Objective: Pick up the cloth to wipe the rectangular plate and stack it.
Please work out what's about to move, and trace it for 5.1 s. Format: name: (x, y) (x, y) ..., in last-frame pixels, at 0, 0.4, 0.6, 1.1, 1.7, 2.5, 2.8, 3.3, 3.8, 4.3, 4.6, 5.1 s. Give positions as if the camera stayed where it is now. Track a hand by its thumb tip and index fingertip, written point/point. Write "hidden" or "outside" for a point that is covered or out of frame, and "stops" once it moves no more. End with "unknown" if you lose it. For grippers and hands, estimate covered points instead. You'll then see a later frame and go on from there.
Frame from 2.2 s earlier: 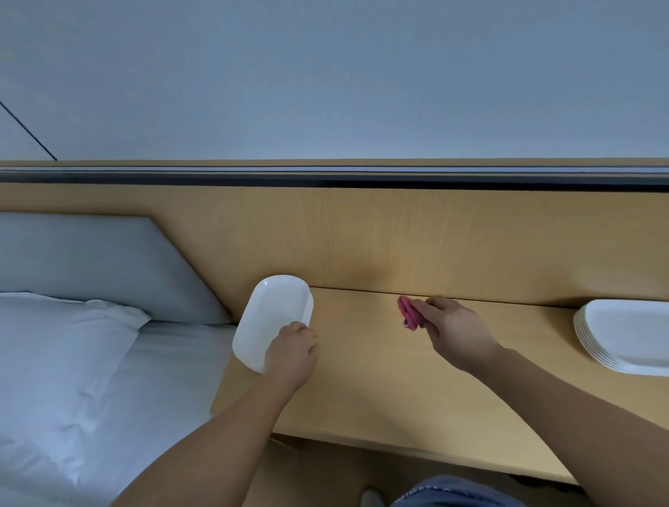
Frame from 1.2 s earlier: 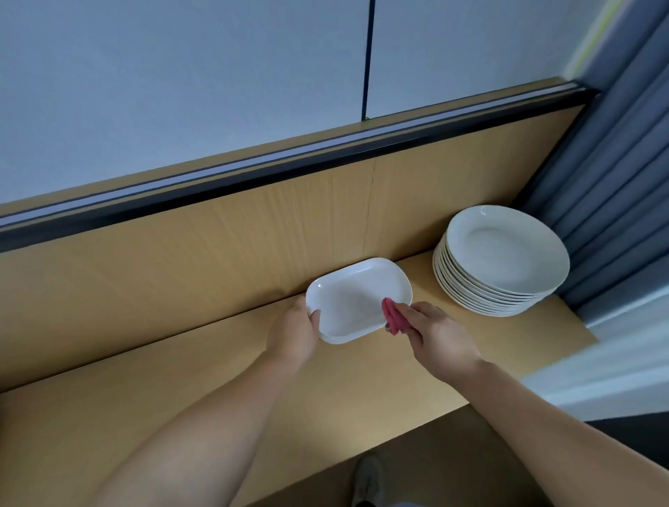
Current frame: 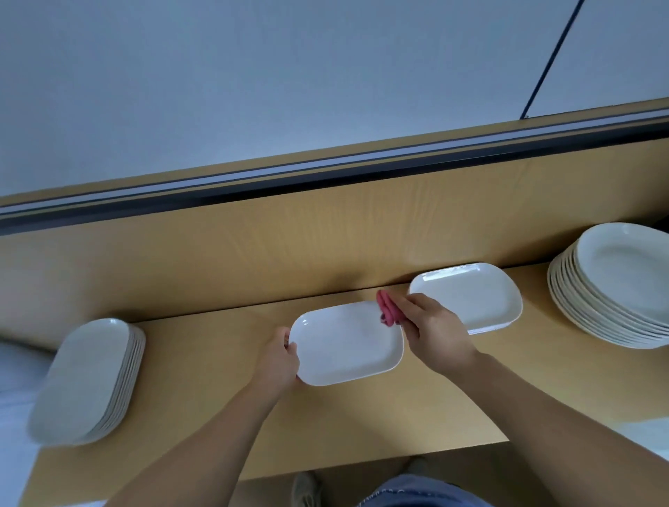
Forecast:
pink cloth: (388, 307) (352, 331) (345, 331) (334, 338) (291, 364) (336, 381) (315, 347) (329, 345) (366, 346) (357, 379) (331, 391) (358, 340)
white rectangular plate: (346, 343) (331, 361) (335, 364) (340, 362) (344, 361) (343, 360) (347, 367) (349, 366) (346, 364) (350, 363) (350, 360) (348, 343)
left hand: (290, 342)/(295, 336) (268, 362)/(275, 357) (276, 367)/(277, 371) (289, 402)/(277, 341) (292, 399)/(279, 347) (283, 398)/(283, 344) (285, 406)/(284, 372) (304, 406)/(299, 395) (311, 406)/(306, 393) (312, 406)/(304, 394) (309, 407)/(309, 387) (306, 399)/(311, 397)
right hand: (403, 319)/(387, 293) (370, 341)/(350, 318) (365, 342)/(345, 323) (334, 366)/(331, 326) (300, 400)/(281, 359) (350, 389)/(326, 388) (345, 364)/(315, 364) (353, 365)/(327, 353) (379, 365)/(363, 352) (371, 401)/(358, 389) (351, 395)/(325, 383) (378, 354)/(357, 335)

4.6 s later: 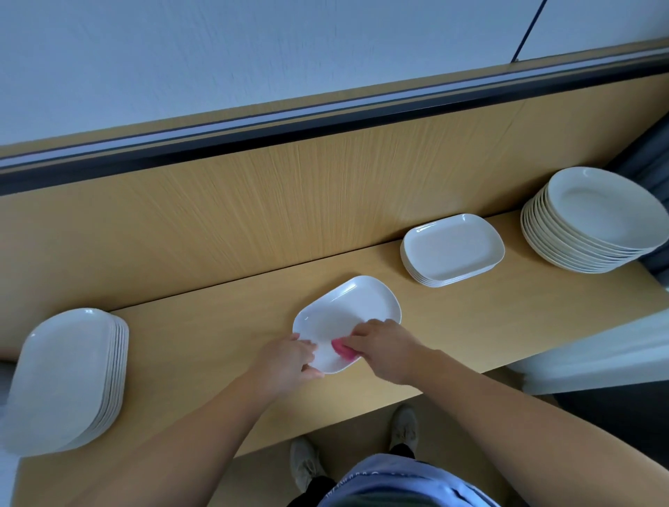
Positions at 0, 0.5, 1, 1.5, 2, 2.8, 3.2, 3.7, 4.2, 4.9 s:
pink cloth: (344, 348) (370, 294) (358, 250) (335, 274) (309, 292) (369, 301) (363, 296) (352, 333) (336, 326) (348, 300)
white rectangular plate: (346, 323) (344, 309) (335, 302) (330, 318) (327, 318) (329, 323) (331, 325) (323, 316) stops
left hand: (324, 366)/(318, 350) (322, 359)/(324, 357) (301, 298)/(295, 300) (297, 315)/(290, 309) (293, 324)/(287, 315) (293, 333)/(280, 310) (308, 362)/(289, 314) (310, 352)/(282, 311) (305, 355)/(288, 310) (312, 354)/(289, 309)
right hand: (365, 349)/(337, 342) (390, 304)/(369, 289) (377, 260)/(357, 244) (358, 289)/(335, 279) (335, 306)/(304, 293) (378, 319)/(361, 294) (375, 310)/(353, 289) (357, 351)/(340, 325) (363, 361)/(335, 337) (376, 320)/(343, 305)

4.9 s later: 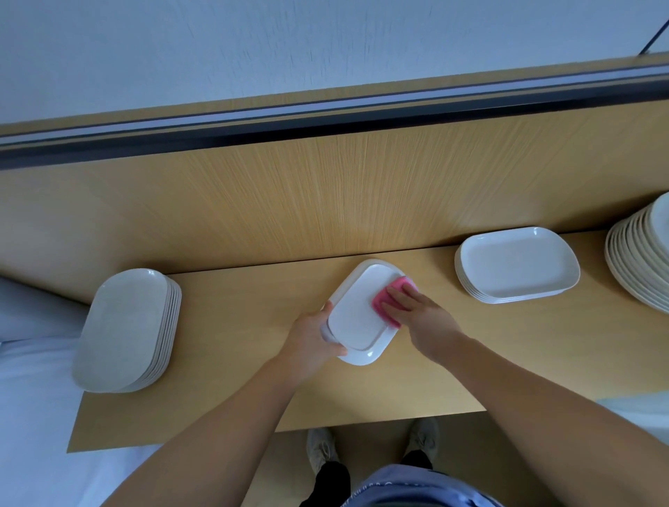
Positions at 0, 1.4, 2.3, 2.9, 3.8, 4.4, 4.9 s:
pink cloth: (391, 301) (399, 282) (279, 289) (249, 300) (390, 286) (566, 314) (558, 301)
white rectangular plate: (366, 310) (372, 312) (167, 299) (129, 324) (118, 330) stops
left hand: (347, 350)/(330, 300) (349, 336)/(334, 303) (148, 356)/(157, 337) (134, 368)/(142, 346) (306, 293)/(307, 282) (469, 268)/(456, 273) (453, 263)/(452, 260)
right hand: (417, 327)/(385, 305) (425, 292)/(387, 272) (309, 287)/(266, 278) (279, 305)/(240, 294) (414, 300)/(381, 272) (588, 338)/(563, 297) (582, 318)/(553, 291)

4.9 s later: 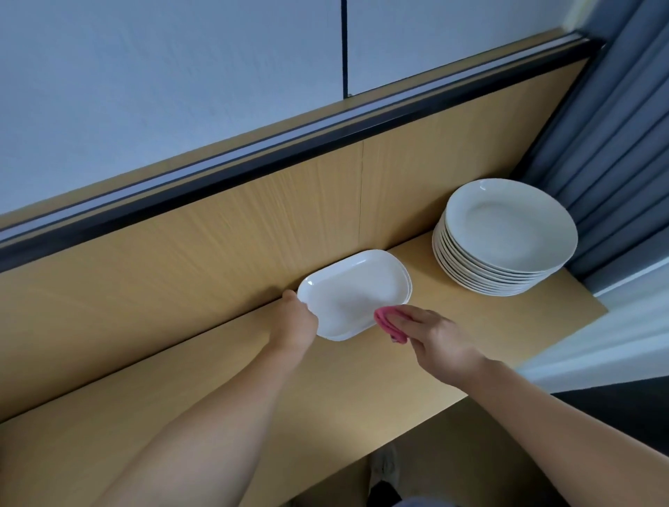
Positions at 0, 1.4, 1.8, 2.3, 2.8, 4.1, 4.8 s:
pink cloth: (390, 323) (242, 382) (244, 364) (212, 388) (204, 432) (226, 380) (259, 388)
white rectangular plate: (352, 293) (216, 413) (223, 406) (221, 405) (218, 405) (233, 398) (231, 397)
left hand: (299, 311)/(297, 308) (167, 425)/(169, 432) (200, 462)/(174, 394) (198, 465)/(173, 397) (198, 461)/(170, 397) (202, 464)/(199, 436) (212, 480)/(203, 457)
right hand: (416, 332)/(380, 317) (274, 391)/(243, 387) (253, 413)/(240, 370) (217, 428)/(192, 385) (236, 452)/(186, 439) (257, 401)/(220, 392) (265, 415)/(252, 387)

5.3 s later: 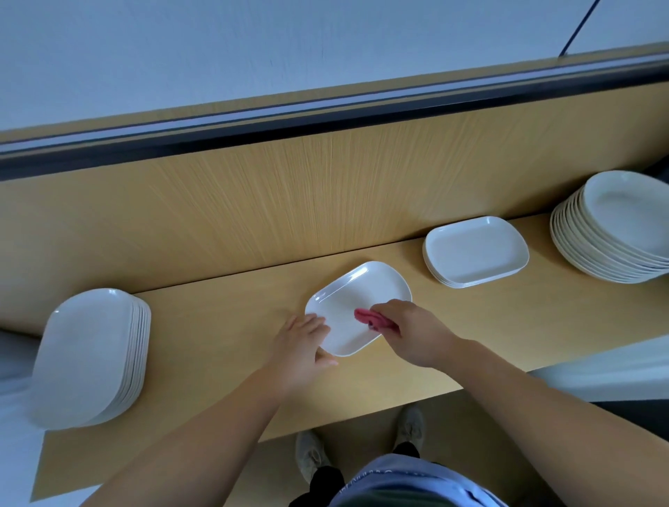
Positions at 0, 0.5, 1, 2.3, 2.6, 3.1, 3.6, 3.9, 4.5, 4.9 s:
pink cloth: (372, 319) (395, 292) (378, 242) (308, 289) (318, 289) (371, 283) (375, 289) (363, 279) (377, 286) (381, 306)
white rectangular plate: (358, 308) (360, 294) (351, 284) (338, 312) (337, 315) (339, 314) (339, 321) (340, 318) stops
left hand: (331, 368)/(322, 338) (343, 338)/(342, 339) (321, 277)/(316, 286) (302, 312)/(294, 303) (302, 317)/(292, 301) (305, 319)/(290, 299) (309, 336)/(296, 307) (319, 354)/(309, 303) (319, 357)/(310, 306) (323, 357)/(310, 312)
right hand: (377, 322)/(367, 326) (401, 295)/(385, 289) (390, 243)/(364, 235) (328, 289)/(300, 286) (331, 291)/(305, 282) (376, 290)/(360, 274) (383, 299)/(362, 284) (378, 285)/(354, 283) (387, 296)/(364, 284) (379, 324)/(365, 296)

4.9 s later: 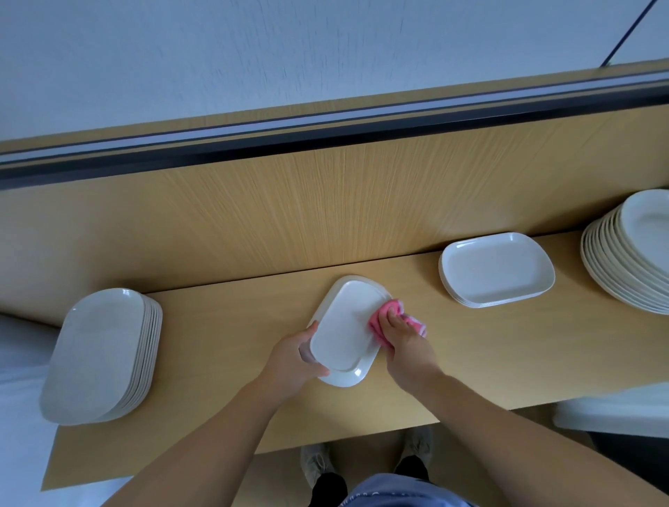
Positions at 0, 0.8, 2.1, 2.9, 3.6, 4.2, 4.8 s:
pink cloth: (391, 322) (360, 299) (361, 347) (322, 310) (218, 342) (242, 351) (460, 311)
white rectangular plate: (348, 329) (344, 331) (351, 338) (269, 361) (25, 416) (29, 396) (89, 380)
left hand: (328, 372)/(318, 323) (333, 374)/(322, 323) (332, 376)/(330, 327) (249, 371)/(245, 372) (77, 407)/(89, 393) (125, 384)/(121, 390) (371, 297)/(344, 323)
right hand: (388, 340)/(374, 310) (381, 318)/(351, 295) (382, 357)/(348, 358) (356, 312)/(317, 313) (255, 346)/(209, 346) (273, 362)/(233, 356) (488, 328)/(453, 309)

